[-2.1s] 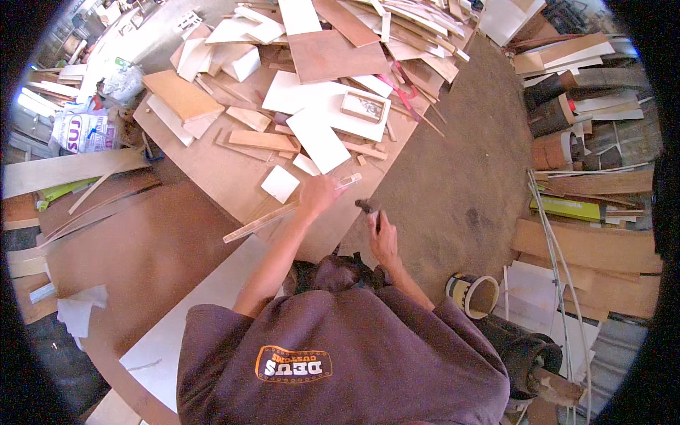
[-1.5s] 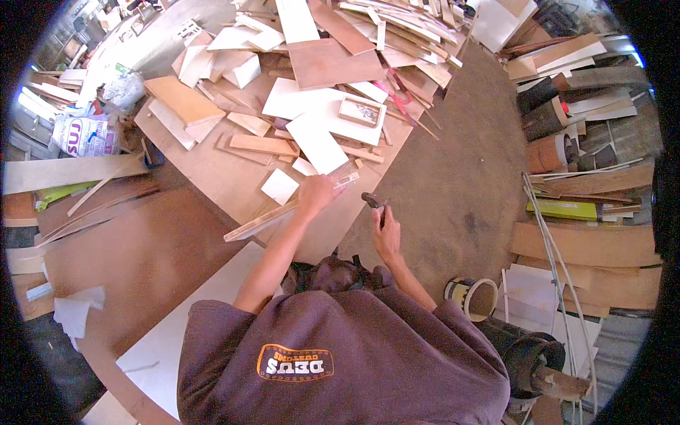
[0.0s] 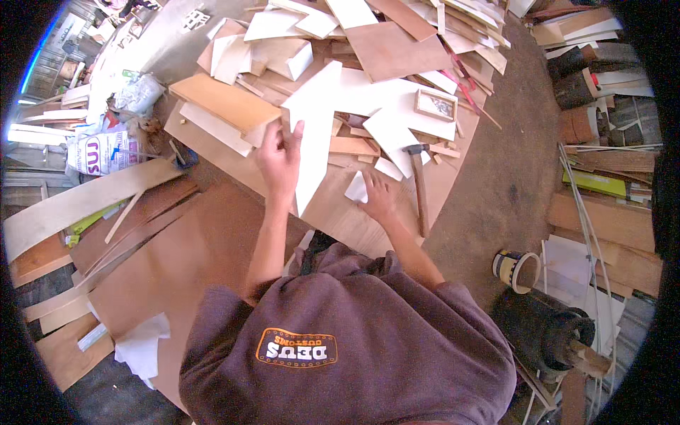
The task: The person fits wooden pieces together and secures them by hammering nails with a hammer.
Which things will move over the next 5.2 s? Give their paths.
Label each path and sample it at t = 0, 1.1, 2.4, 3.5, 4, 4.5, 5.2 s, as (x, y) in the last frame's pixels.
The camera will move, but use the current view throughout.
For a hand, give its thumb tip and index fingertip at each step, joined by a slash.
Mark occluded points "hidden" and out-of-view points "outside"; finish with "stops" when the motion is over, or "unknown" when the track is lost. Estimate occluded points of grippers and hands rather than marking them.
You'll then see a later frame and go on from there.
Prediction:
large white-faced plywood panel: (313, 130) (369, 153) (351, 184) (358, 196) (368, 195) (369, 198) (393, 189)
small white square wood block: (359, 188) (409, 160) (381, 217) (397, 216) (407, 220) (405, 215) (420, 195)
left hand: (303, 125)/(296, 123) (369, 163)/(360, 125) (328, 218)/(324, 192) (345, 213)/(340, 183) (356, 210)/(356, 184) (359, 204)/(369, 188) (398, 203)/(408, 182)
right hand: (364, 197)/(371, 171) (420, 165)/(433, 142) (393, 223)/(382, 187) (405, 201)/(406, 174) (413, 206)/(417, 182) (411, 198)/(413, 173) (434, 171)/(421, 155)

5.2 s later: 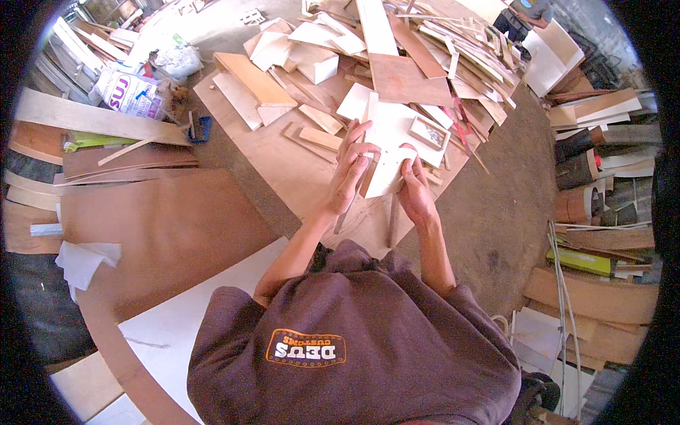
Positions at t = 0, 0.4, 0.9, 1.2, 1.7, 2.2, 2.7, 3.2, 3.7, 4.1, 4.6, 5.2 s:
wooden-handled hammer: (394, 212) (394, 212) (394, 212) (394, 212) (394, 212) (394, 212) (394, 212) (394, 212) (394, 212) (394, 212) (394, 212) (399, 191)
large white-faced plywood panel: (363, 149) (355, 160) (351, 171) (350, 169) (352, 166) (353, 167) (346, 171) (346, 176) (326, 146) (307, 150) (298, 154) (320, 170)
small white square wood block: (388, 171) (393, 171) (384, 173) (383, 170) (385, 165) (384, 164) (374, 157) (368, 166) (322, 171) (290, 189) (275, 189) (303, 214)
left hand: (364, 159)/(378, 150) (357, 158)/(373, 149) (345, 157)/(361, 149) (345, 153)/(361, 146) (350, 143)/(366, 140) (353, 141)/(363, 140) (340, 132)/(353, 129) (341, 136)/(354, 139) (297, 151)/(302, 140) (263, 166)/(267, 152) (247, 167)/(252, 155) (274, 186)/(275, 170)
right hand: (406, 158)/(398, 146) (408, 169)/(412, 154) (394, 174)/(406, 155) (390, 169)/(403, 153) (396, 161)/(406, 146) (395, 159)/(407, 144) (383, 155)/(394, 138) (377, 162)/(385, 148) (327, 179)/(334, 161) (290, 199)/(299, 171) (276, 200)/(278, 177) (378, 213)/(393, 196)

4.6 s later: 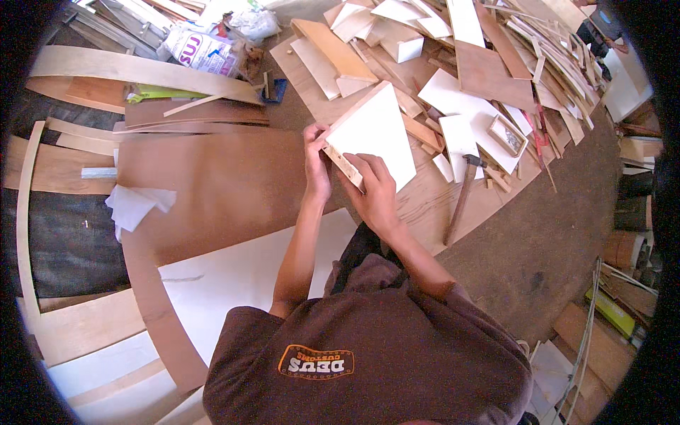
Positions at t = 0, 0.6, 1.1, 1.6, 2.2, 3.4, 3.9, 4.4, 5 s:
wooden-handled hammer: (464, 193) (466, 190) (472, 186) (417, 166) (416, 168) (393, 171) (399, 162) (392, 179) (407, 175)
large white-faced plywood panel: (374, 134) (394, 154) (391, 159) (388, 169) (387, 172) (391, 167) (394, 160) (399, 146) (397, 162)
small white square wood block: (344, 166) (369, 196) (376, 200) (384, 199) (382, 195) (388, 190) (390, 190) stops
left hand: (319, 139)/(325, 126) (344, 162)/(348, 146) (352, 171)/(358, 166) (399, 213)/(367, 169) (411, 222)/(359, 167) (417, 224)/(357, 169) (420, 220)/(361, 169) stops
right hand: (344, 177)/(350, 155) (442, 207)/(460, 193) (455, 209)/(474, 196) (424, 183)/(431, 167) (428, 180)/(439, 160) (418, 180)/(428, 146) (424, 176)/(435, 139) (412, 184)/(420, 157) (429, 186)/(440, 156)

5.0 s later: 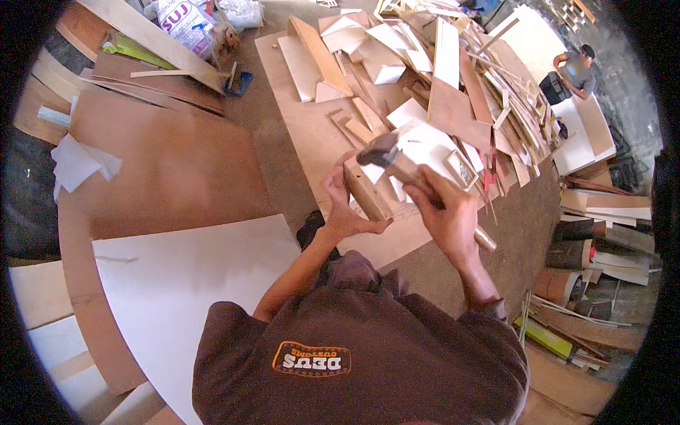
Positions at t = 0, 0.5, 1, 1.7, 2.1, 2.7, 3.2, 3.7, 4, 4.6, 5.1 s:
wooden-handled hammer: (410, 175) (419, 181) (419, 173) (394, 198) (393, 207) (410, 232) stops
large white-faced plywood panel: (375, 170) (385, 171) (379, 168) (367, 143) (363, 146) (380, 160) (388, 163) (453, 157) (468, 165) (465, 167) (465, 170)
small white square wood block: (368, 192) (374, 195) (371, 194) (341, 172) (335, 168) (357, 185) (332, 185) (374, 140) (395, 135) (400, 119) (400, 122)
left hand: (389, 225)/(343, 168) (392, 234)/(348, 174) (392, 223)/(350, 167) (364, 196)/(324, 138) (353, 188)/(322, 137) (377, 213)/(339, 154) (345, 210)/(316, 137) (346, 147)/(361, 121) (364, 125)/(380, 102) (370, 103)/(391, 89) (372, 106)/(391, 93)
right hand: (409, 193)/(423, 170) (421, 198)/(433, 175) (416, 192)/(430, 170) (389, 203)/(400, 193) (385, 212)/(396, 200) (390, 164)/(413, 143) (411, 153)/(416, 134) (466, 167)/(487, 157) (481, 176)/(500, 167) (484, 176)/(500, 168) (480, 181)/(496, 172)

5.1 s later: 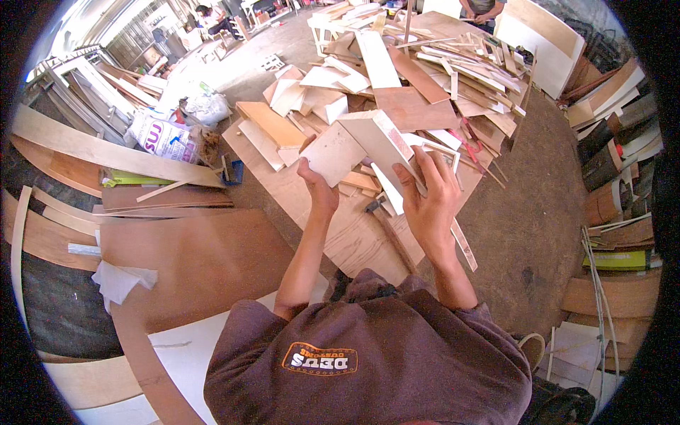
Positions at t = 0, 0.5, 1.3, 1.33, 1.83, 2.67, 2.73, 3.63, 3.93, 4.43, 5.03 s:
large white-faced plywood panel: (397, 165) (392, 166) (371, 179) (369, 179) (351, 189) (355, 200) (355, 203) (360, 211) (353, 200) (309, 175) (334, 196)
small white square wood block: (333, 155) (331, 160) (304, 177) (302, 179) (306, 194) (318, 213) (320, 213) (350, 241) (346, 232) (335, 204) (373, 235)
left hand: (300, 156)/(314, 135) (323, 153)/(313, 142) (278, 187)/(293, 147) (278, 192)/(292, 152) (319, 221)/(296, 166) (334, 235)/(309, 184) (337, 237)/(311, 186) (372, 273)/(330, 206) (370, 264)/(330, 205) (349, 219)/(327, 190) (375, 251)/(373, 233)
right hand: (400, 170)/(412, 151) (398, 173)/(410, 154) (399, 166)/(403, 152) (397, 167)/(401, 153) (378, 178)/(380, 164) (400, 170)/(401, 160) (405, 163)/(403, 150) (362, 220)/(354, 203) (358, 207)/(353, 191) (346, 186)/(332, 174) (378, 203)/(380, 210)

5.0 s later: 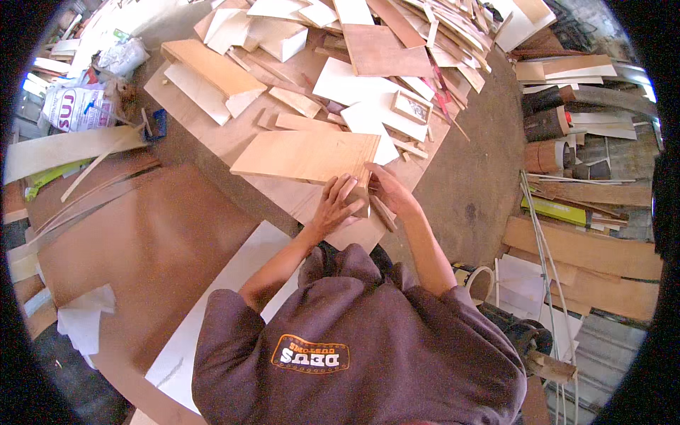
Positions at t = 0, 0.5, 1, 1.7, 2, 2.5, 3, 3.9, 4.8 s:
large white-faced plywood panel: (308, 156) (312, 159) (310, 171) (313, 173) (309, 174) (305, 177) (307, 177) (310, 174) (304, 176)
small white square wood block: (359, 200) (357, 199) (348, 216) (345, 218) (345, 222) (344, 222) (345, 222) (344, 219) (338, 218)
left hand: (360, 216)/(362, 201) (357, 202)/(349, 189) (356, 219)/(312, 205) (366, 217)/(323, 201) (361, 222)/(322, 207) (321, 214)/(318, 204) (332, 216)/(328, 208) (353, 219)/(333, 204) (353, 221)/(330, 206)
right hand: (366, 166)/(362, 169) (358, 167)/(359, 163) (355, 190)/(350, 183) (353, 201)/(350, 185) stops

